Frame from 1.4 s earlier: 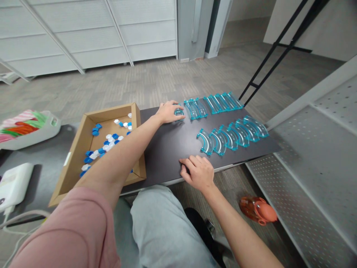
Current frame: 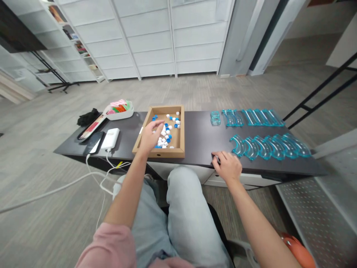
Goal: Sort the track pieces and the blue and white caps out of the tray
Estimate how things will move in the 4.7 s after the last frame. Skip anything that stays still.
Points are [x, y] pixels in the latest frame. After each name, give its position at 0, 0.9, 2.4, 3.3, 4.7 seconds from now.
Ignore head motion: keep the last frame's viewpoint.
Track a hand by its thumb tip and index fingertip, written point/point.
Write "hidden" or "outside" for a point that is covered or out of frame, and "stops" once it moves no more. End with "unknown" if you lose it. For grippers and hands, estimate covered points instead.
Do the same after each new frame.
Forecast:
blue cap: hidden hidden hidden [188, 120] [186, 132]
left hand: [162, 124]/[165, 123] [148, 135]/[146, 124] [146, 134]/[145, 127] stops
right hand: [215, 157]/[207, 154] [170, 136]/[171, 137] [178, 129]/[175, 128] [189, 128]/[189, 121] [185, 123]/[187, 123]

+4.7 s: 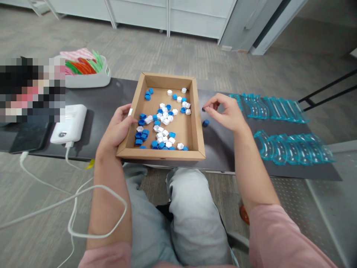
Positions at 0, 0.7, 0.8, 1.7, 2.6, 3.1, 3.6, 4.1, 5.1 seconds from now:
blue cap: hidden [206, 109] [216, 111] [209, 123] stops
white cap: hidden hidden hidden hidden hidden [181, 101] [210, 106] [207, 104] [207, 104]
right hand: [202, 108]/[202, 108] [201, 118]/[206, 106] [211, 118]/[217, 107] [204, 130]/[205, 124] [166, 128]/[169, 130] [180, 105]/[181, 99] [206, 112]/[206, 105] [202, 94]/[202, 91] [217, 101]/[216, 95]

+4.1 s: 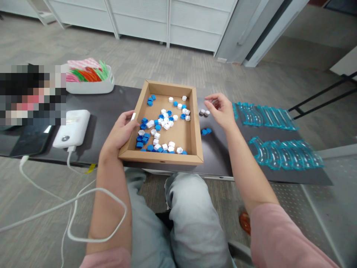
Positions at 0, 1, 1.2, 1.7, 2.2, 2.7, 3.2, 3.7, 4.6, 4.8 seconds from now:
white cap: hidden [217, 107] [213, 113] [208, 111] stops
white cap: hidden hidden hidden hidden hidden [173, 126] [214, 98] [206, 115] [207, 111] [206, 111]
right hand: [202, 102]/[201, 100] [215, 109]/[214, 103] [213, 117]/[211, 113] [199, 113]/[201, 108] [184, 111]/[182, 109] [174, 129]/[170, 130] [209, 99]/[211, 96] [204, 119]/[209, 113] [200, 112]/[198, 108] [200, 111]/[200, 105]

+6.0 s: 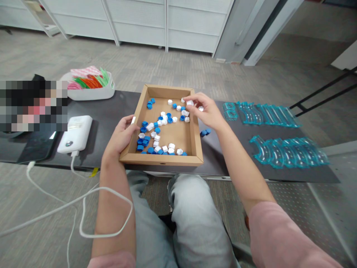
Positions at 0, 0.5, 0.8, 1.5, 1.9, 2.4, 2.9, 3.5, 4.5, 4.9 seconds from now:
white cap: [190, 103] [213, 110] [209, 113] stops
white cap: hidden hidden hidden hidden hidden [215, 98] [212, 110] hidden hidden [212, 111]
white cap: hidden hidden hidden hidden hidden [186, 119] [186, 119] [187, 116] [206, 97] [217, 107]
right hand: [184, 107]/[182, 100] [212, 112]/[216, 110] [207, 117]/[212, 112] [175, 121]/[175, 122] [175, 125]/[173, 124] [212, 96]/[212, 96] [213, 110]/[209, 108] [183, 115]/[182, 117] [199, 99]/[202, 91] [215, 110]/[215, 106]

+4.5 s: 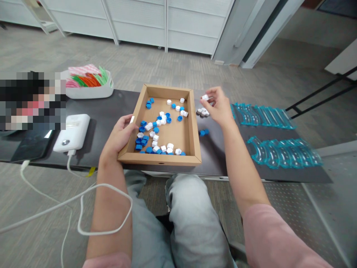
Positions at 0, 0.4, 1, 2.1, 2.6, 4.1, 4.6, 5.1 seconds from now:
white cap: [205, 98] [216, 108] [211, 113] hidden hidden hidden hidden hidden
blue cap: [180, 118] [180, 118] [180, 118] [180, 118] [180, 118] [180, 118] [179, 116] [204, 118]
right hand: [199, 100]/[201, 92] [214, 111]/[213, 106] [201, 118]/[207, 106] [177, 117]/[175, 117] [163, 119]/[166, 120] [194, 110]/[192, 112] [176, 119]/[174, 118] [202, 119]/[206, 117]

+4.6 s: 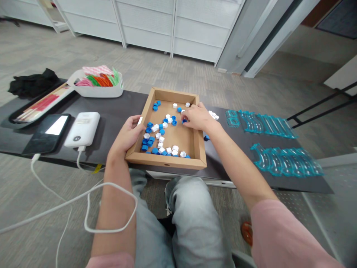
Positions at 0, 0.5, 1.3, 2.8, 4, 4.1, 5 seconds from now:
blue cap: [185, 120] [210, 123] [206, 134] stops
blue cap: [174, 123] [174, 123] [174, 123] [174, 123] [174, 123] [174, 122] [198, 130]
right hand: [182, 123]/[180, 121] [208, 124]/[211, 122] [204, 131]/[205, 133] [205, 114]/[206, 110] [174, 124]/[175, 123] [174, 125]/[175, 125] unknown

